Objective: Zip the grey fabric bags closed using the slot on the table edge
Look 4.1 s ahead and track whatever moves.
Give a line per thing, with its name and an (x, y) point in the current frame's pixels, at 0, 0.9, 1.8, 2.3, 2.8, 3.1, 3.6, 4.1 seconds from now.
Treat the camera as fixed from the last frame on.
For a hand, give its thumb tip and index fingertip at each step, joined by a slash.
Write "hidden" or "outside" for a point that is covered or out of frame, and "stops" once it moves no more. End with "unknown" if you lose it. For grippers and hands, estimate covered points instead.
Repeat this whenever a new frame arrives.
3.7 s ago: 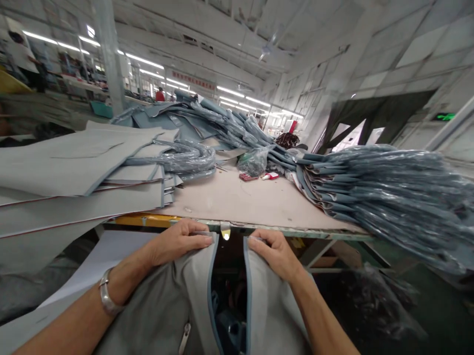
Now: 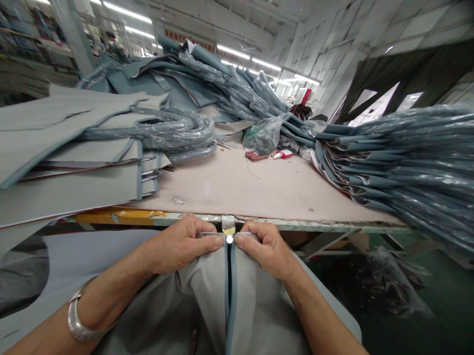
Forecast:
grey-lined blue bag with handles: (226, 304) (226, 303) (226, 295) (226, 289) (226, 283) (227, 285) (217, 283) (209, 309)
left hand: (230, 239)/(204, 249) (231, 242)/(209, 250) (231, 236)/(212, 248) (232, 235)/(217, 249) (231, 238)/(215, 250) (230, 225)/(214, 239) (233, 195)/(218, 201) (238, 205)/(218, 209)
right hand: (236, 235)/(245, 246) (234, 240)/(243, 247) (236, 235)/(243, 245) (236, 235)/(245, 245) (238, 235)/(246, 246) (239, 224)/(248, 236) (239, 193)/(248, 202) (259, 234)/(262, 231)

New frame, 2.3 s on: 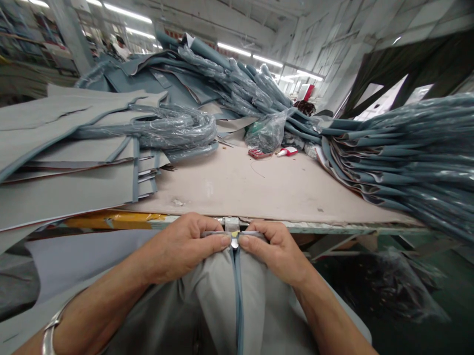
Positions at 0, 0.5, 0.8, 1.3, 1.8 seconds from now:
grey-lined blue bag with handles: (231, 306) (230, 298) (232, 301) (221, 298) (212, 330)
left hand: (237, 243)/(221, 258) (235, 246)/(218, 259) (234, 231)/(217, 247) (237, 198)/(221, 204) (243, 209)/(221, 214)
right hand: (241, 242)/(251, 253) (243, 242)/(252, 254) (243, 229)/(254, 243) (244, 196)/(253, 206) (267, 241)/(269, 237)

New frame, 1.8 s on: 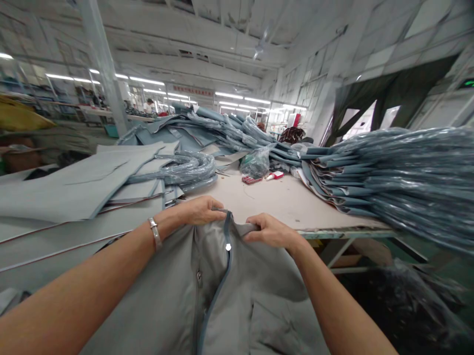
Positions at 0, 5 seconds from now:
silver metal zipper slider: (228, 247) outside

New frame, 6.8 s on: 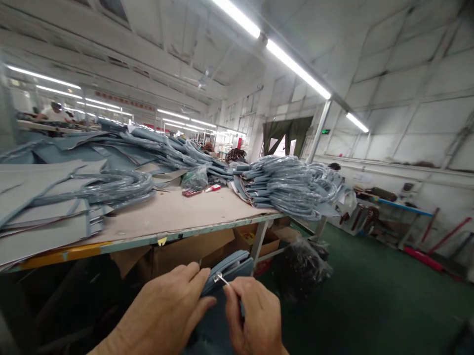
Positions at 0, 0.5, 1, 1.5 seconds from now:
grey-lined blue bag with handles: (215, 314) (231, 301) (220, 292) (209, 285)
silver metal zipper slider: (219, 277) (246, 257) (252, 256) (235, 262)
left hand: (200, 296)/(209, 286) (218, 285)/(216, 294) unknown
right hand: (235, 289)/(228, 295) (253, 255)/(249, 262) (255, 248)/(253, 258) (240, 253)/(239, 267)

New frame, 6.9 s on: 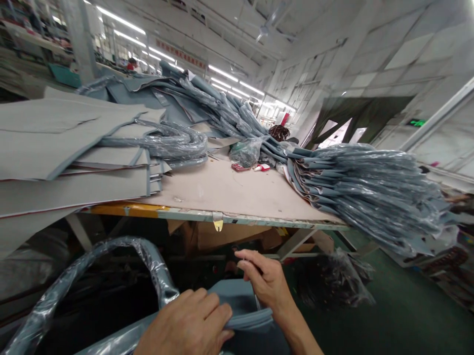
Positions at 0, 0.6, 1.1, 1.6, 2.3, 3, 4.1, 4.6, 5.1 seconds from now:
grey-lined blue bag with handles: (200, 320) (196, 320) (197, 314) (211, 337) outside hidden hidden hidden hidden
silver metal zipper slider: (240, 256) (236, 258) (224, 245) (213, 227) (220, 228) (220, 228) (220, 228) hidden hidden
left hand: (213, 322)/(222, 324) (208, 324)/(214, 324) (208, 323)/(210, 321) unknown
right hand: (240, 263)/(233, 258) (236, 265)/(238, 264) (221, 245)/(223, 244) (208, 231)/(216, 230) (306, 330)/(279, 294) unknown

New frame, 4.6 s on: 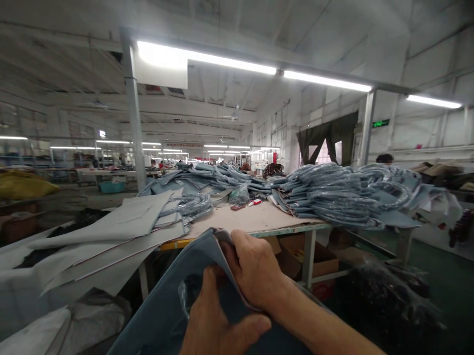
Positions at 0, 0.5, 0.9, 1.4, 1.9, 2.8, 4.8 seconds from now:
grey-lined blue bag with handles: (189, 301) (229, 321) (237, 321) (231, 313) (216, 315) (213, 342) hidden
left hand: (257, 308)/(231, 269) (226, 266)/(223, 251) (216, 279)/(218, 237) (191, 295)/(199, 249) (199, 288)/(204, 245) (216, 318)/(207, 269) unknown
right hand: (225, 245)/(229, 255) (211, 226)/(226, 239) (226, 219)/(243, 236) (226, 232)/(242, 247) (231, 272)/(217, 243) (222, 305)/(211, 237) unknown

